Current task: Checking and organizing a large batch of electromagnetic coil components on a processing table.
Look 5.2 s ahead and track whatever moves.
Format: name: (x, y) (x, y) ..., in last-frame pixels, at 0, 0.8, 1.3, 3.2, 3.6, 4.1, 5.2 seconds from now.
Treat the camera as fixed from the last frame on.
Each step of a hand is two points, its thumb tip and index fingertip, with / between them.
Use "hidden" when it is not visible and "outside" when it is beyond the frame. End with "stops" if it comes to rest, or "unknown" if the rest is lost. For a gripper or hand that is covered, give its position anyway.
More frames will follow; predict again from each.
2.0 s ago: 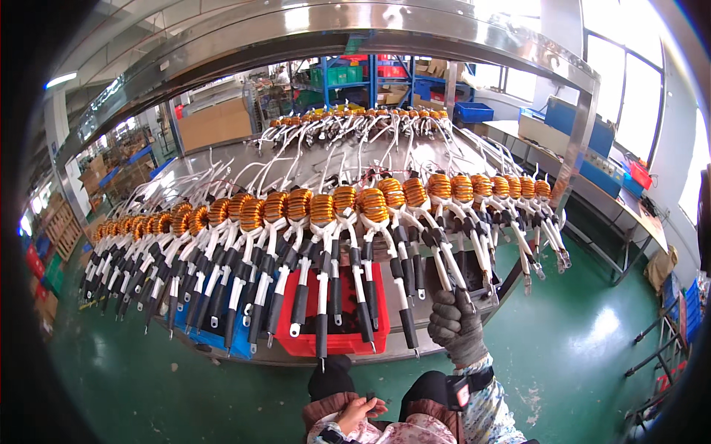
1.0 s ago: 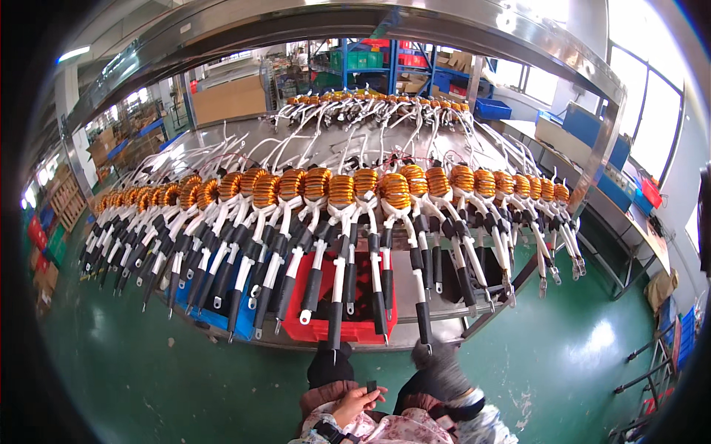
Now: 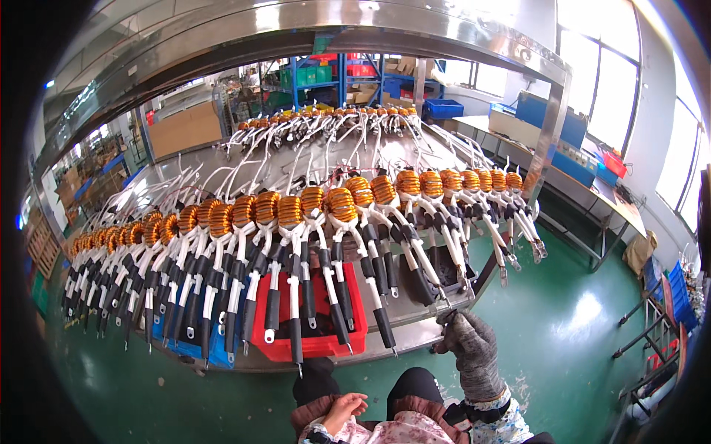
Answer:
red plastic bin: (309, 314) (309, 314) (309, 314) (311, 335) (304, 346) stops
bunch of black sleeves: (311, 322) (311, 322) (311, 322) (311, 322) (311, 322) (311, 363) (336, 354)
black sleeve tube: (447, 317) (450, 292) (446, 287) (437, 276) stops
left hand: (360, 400)/(366, 399) (370, 397)/(377, 395) (364, 398)/(371, 396) (326, 392)/(327, 381) (311, 380)/(298, 371) (324, 378)/(328, 354) (313, 366)/(313, 360)
right hand: (462, 316)/(441, 316) (463, 287)/(453, 292) (460, 279)/(445, 285) (347, 368)/(335, 372) (353, 381)/(346, 382) (347, 380)/(341, 380) (339, 381)/(336, 380)

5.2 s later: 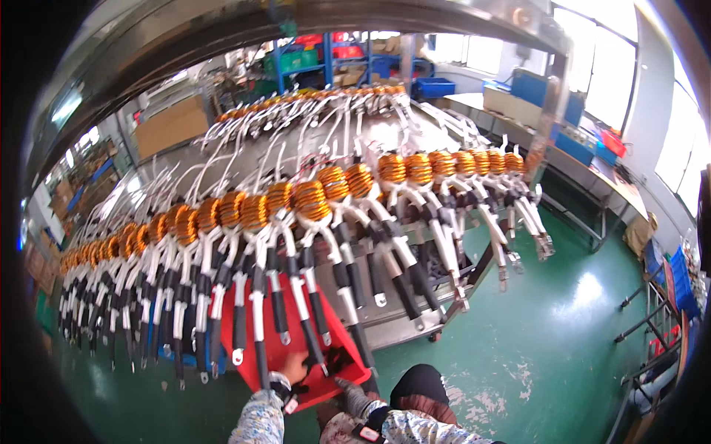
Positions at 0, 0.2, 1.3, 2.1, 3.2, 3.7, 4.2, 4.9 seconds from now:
red plastic bin: (291, 344) (284, 342) (293, 319) stops
bunch of black sleeves: (322, 361) (278, 368) (293, 366) hidden (340, 429) outside outside (381, 427)
black sleeve tube: hidden hidden hidden hidden hidden hidden (442, 294) (453, 309)
left hand: (306, 366)/(305, 359) (272, 351)/(270, 341) (297, 328)/(299, 326) (303, 321)/(303, 308) (360, 402)/(367, 391) (401, 425)/(398, 413) (364, 420)/(365, 427) (372, 394)/(373, 401)
right hand: (332, 381)/(330, 379) (332, 379)/(326, 377) (317, 338)/(313, 341) (319, 304)/(313, 294) (373, 379)/(365, 361) (406, 406)/(394, 397) (457, 292)/(442, 301) (474, 306)/(446, 314)

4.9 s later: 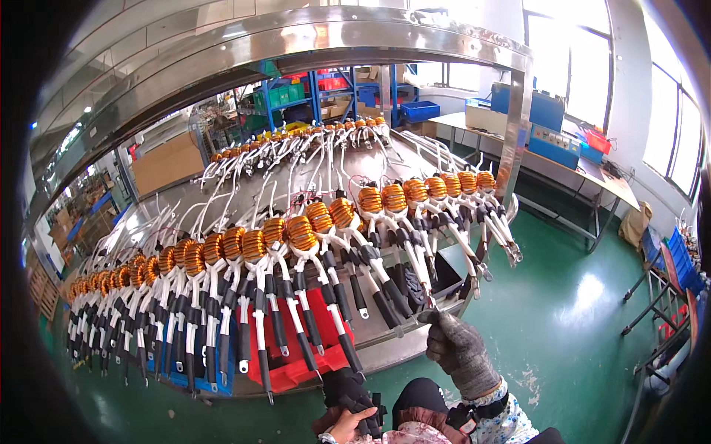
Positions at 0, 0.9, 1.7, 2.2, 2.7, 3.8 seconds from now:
black sleeve tube: (428, 316) (428, 302) (433, 302) (424, 308) (422, 316) (422, 316)
left hand: (371, 406)/(373, 412) (366, 409)/(367, 416) (367, 410)/(366, 410) (369, 413)/(364, 406) (376, 415)/(373, 414) (377, 419)/(375, 416)
right hand: (448, 313)/(425, 323) (432, 300)/(422, 310) (436, 292)/(425, 305) (437, 301)/(423, 316) (393, 364)/(390, 357) (468, 306)/(444, 309)

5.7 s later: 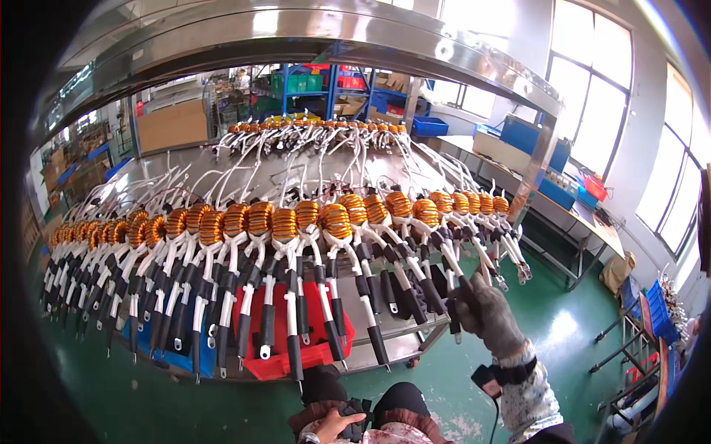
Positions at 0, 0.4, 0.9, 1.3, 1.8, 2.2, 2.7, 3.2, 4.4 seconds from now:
black sleeve tube: (467, 289) (470, 274) (464, 285) stops
black sleeve tube: hidden hidden hidden hidden hidden (361, 414) (399, 361) (444, 279) (482, 306)
left hand: (362, 417)/(336, 439) (363, 415)/(361, 412) (362, 417)/(358, 415) (358, 415)/(353, 413) (361, 415)/(351, 420) (357, 413)/(348, 419) (353, 413)/(352, 429) (367, 415)/(359, 426) (361, 415)/(353, 429)
right hand: (480, 275)/(464, 291) (477, 267)/(470, 280) (472, 294)/(463, 307) (448, 345)/(454, 348) (366, 406)/(367, 399) (357, 416)/(358, 409) (432, 328)/(426, 331) (453, 277)/(442, 283) (489, 309)/(479, 312)

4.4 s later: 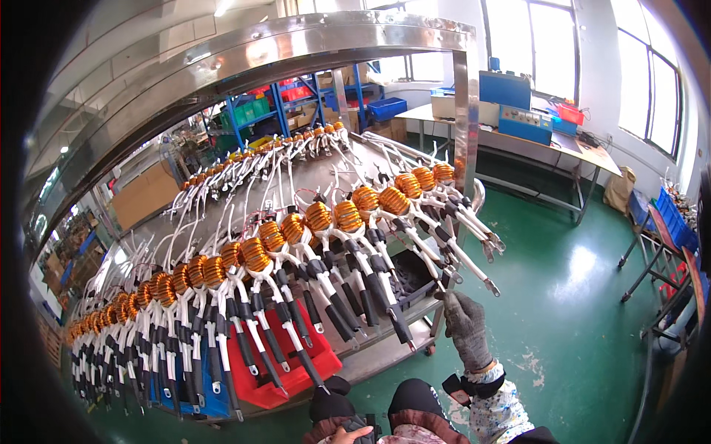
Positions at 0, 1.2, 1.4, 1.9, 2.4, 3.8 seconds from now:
black sleeve tube: (441, 295) (419, 267) (415, 264) (423, 265) hidden hidden
left hand: (366, 424)/(351, 441) (331, 424)/(357, 438) (341, 429)/(366, 436) (362, 426)/(371, 433) (374, 426)/(372, 427) unknown
right hand: (448, 298)/(441, 302) (422, 267)/(412, 276) (423, 265)/(410, 274) (432, 263)/(433, 281) (380, 406)/(379, 401) unknown

